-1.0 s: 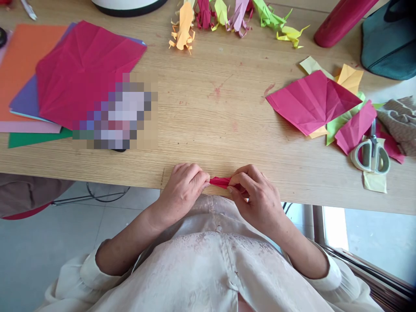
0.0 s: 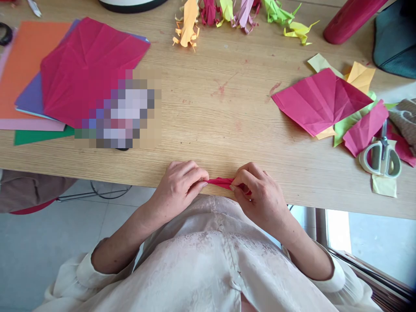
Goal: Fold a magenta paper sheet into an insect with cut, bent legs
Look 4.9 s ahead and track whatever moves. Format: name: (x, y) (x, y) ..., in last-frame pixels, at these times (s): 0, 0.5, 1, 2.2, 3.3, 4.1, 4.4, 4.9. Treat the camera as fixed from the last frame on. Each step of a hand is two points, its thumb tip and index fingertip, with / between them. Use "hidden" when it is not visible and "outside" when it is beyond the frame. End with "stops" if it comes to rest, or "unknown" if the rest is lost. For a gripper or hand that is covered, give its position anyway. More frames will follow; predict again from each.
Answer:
folded magenta origami piece: (224, 183) (224, 183) (224, 183) (224, 183) (225, 183) (229, 181) (229, 181) (233, 184)
left hand: (204, 180)/(205, 184) (206, 179)/(205, 183) (202, 178)/(203, 184) (213, 181)/(206, 182) (213, 181)/(217, 183) (213, 199)/(233, 190) (211, 202)/(229, 189) (216, 205)/(233, 191)
right hand: (240, 184)/(236, 191) (240, 184)/(237, 191) (240, 184)/(236, 191) (239, 184)/(237, 190) (237, 184)/(236, 190) (237, 182)/(235, 190) (237, 182)/(236, 189) (246, 194)/(238, 191)

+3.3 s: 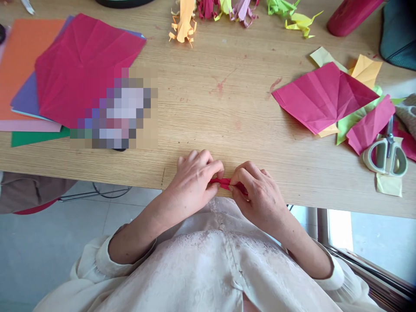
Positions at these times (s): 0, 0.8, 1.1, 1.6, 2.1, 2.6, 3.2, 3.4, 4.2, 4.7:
folded magenta origami piece: (224, 183) (228, 182) (228, 181) (232, 184) (234, 184) (232, 183) (232, 183) (234, 185) (229, 182) (229, 183)
left hand: (212, 181)/(216, 183) (212, 199)/(232, 191) (210, 202)/(228, 189) (215, 205)/(232, 191) (213, 204)/(231, 192) (210, 202)/(229, 192) (215, 204)/(229, 190) (216, 205)/(229, 191) (214, 205)/(229, 190) (217, 209)/(226, 186)
right hand: (236, 184)/(235, 190) (236, 183)/(234, 191) (236, 183)/(235, 190) (245, 194)/(237, 191) (245, 194)/(239, 191) (239, 188)/(238, 195) (240, 187)/(241, 194) (241, 189)/(237, 183) (232, 204)/(231, 186) (233, 203)/(231, 184)

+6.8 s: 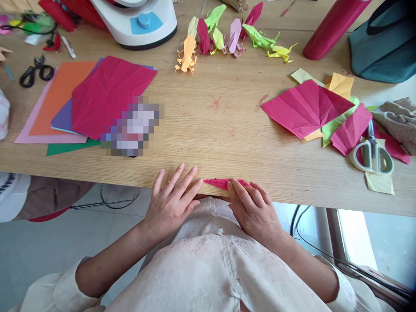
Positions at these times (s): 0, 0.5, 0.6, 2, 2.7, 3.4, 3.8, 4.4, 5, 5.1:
folded magenta origami piece: (224, 184) (224, 184) (224, 185) (228, 110) (225, 119) (233, 125) (232, 130) (230, 132) (231, 136) (230, 137)
left hand: (198, 197)/(204, 182) (221, 186)/(216, 181) (222, 184)/(218, 184) (236, 109)/(230, 111) (232, 121)/(229, 125) (236, 129)/(230, 136) (233, 133)/(222, 141) (237, 134)/(222, 141) stops
right hand: (234, 201)/(228, 185) (231, 201)/(228, 185) (231, 200)/(227, 185) (233, 107)/(232, 125) (228, 123)/(230, 130) (230, 117)/(236, 124) (228, 126)/(236, 131) (232, 119)/(234, 125) (232, 116)/(240, 127) (233, 116)/(241, 128)

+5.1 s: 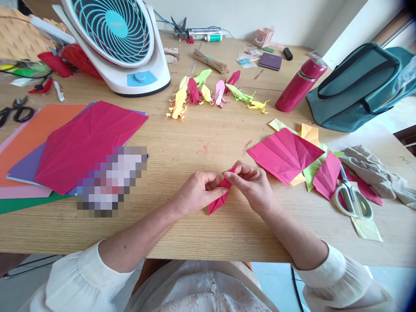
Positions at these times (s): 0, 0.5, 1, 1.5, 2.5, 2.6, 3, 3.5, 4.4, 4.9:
folded magenta origami piece: (222, 191) (222, 186) (217, 175) (216, 175) (216, 177) (217, 177) (215, 177) (213, 181) (228, 167) (227, 169)
left hand: (229, 189)/(213, 195) (228, 187)/(221, 191) (224, 175)/(219, 176) (224, 176)/(219, 177) (222, 176)/(218, 178) (222, 175)/(217, 177) (219, 170)/(214, 176) (214, 162)/(205, 170) (228, 180)/(221, 186) (225, 178)/(218, 187)
right hand: (224, 174)/(232, 181) (249, 153)/(237, 153) (216, 183)/(222, 185) (213, 182)/(220, 185) (209, 186)/(219, 191) (209, 186)/(220, 192) (209, 185)/(220, 193) (207, 187)/(219, 195) (224, 171)/(225, 178) (221, 172)/(223, 176)

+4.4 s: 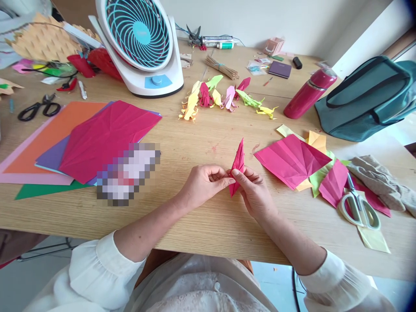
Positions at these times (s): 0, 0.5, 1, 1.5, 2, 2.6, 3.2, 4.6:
left hand: (236, 179)/(229, 185) (233, 178)/(226, 186) (231, 181)/(225, 186) (232, 177)/(225, 186) (227, 177)/(221, 185) (231, 176)/(222, 186) (225, 179)/(219, 187) (244, 193)/(238, 197)
right hand: (233, 171)/(234, 178) (230, 171)/(231, 175) (231, 174)/(232, 177) (231, 172)/(232, 175) (231, 173)/(233, 177) (236, 169)/(239, 173) (242, 165)/(244, 166) (238, 166)/(240, 172)

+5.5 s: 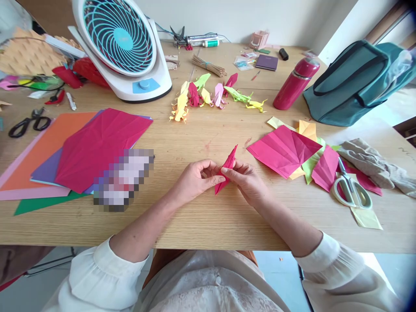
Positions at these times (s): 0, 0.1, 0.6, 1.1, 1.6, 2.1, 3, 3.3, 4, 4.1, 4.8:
folded magenta origami piece: (226, 170) (224, 171) (222, 171) (221, 170) (219, 175) (227, 170) (222, 182) (217, 185) (220, 199) (224, 204) (219, 203)
left hand: (227, 177)/(222, 175) (228, 178)/(221, 176) (225, 175)/(217, 177) (225, 174)/(218, 176) (223, 176)/(219, 180) (215, 169)/(218, 174) (222, 185)/(211, 187) (221, 187)/(211, 190) (223, 199)/(227, 197) (224, 202)/(230, 200) (210, 223)/(222, 213)
right hand: (222, 169)/(226, 174) (220, 170)/(226, 176) (221, 170)/(225, 174) (221, 171)/(225, 173) (219, 172)/(225, 174) (223, 172)/(226, 169) (223, 169)/(230, 178) (232, 158)/(228, 170) (232, 204)/(224, 201) (231, 211)/(224, 211) (228, 215)/(222, 213)

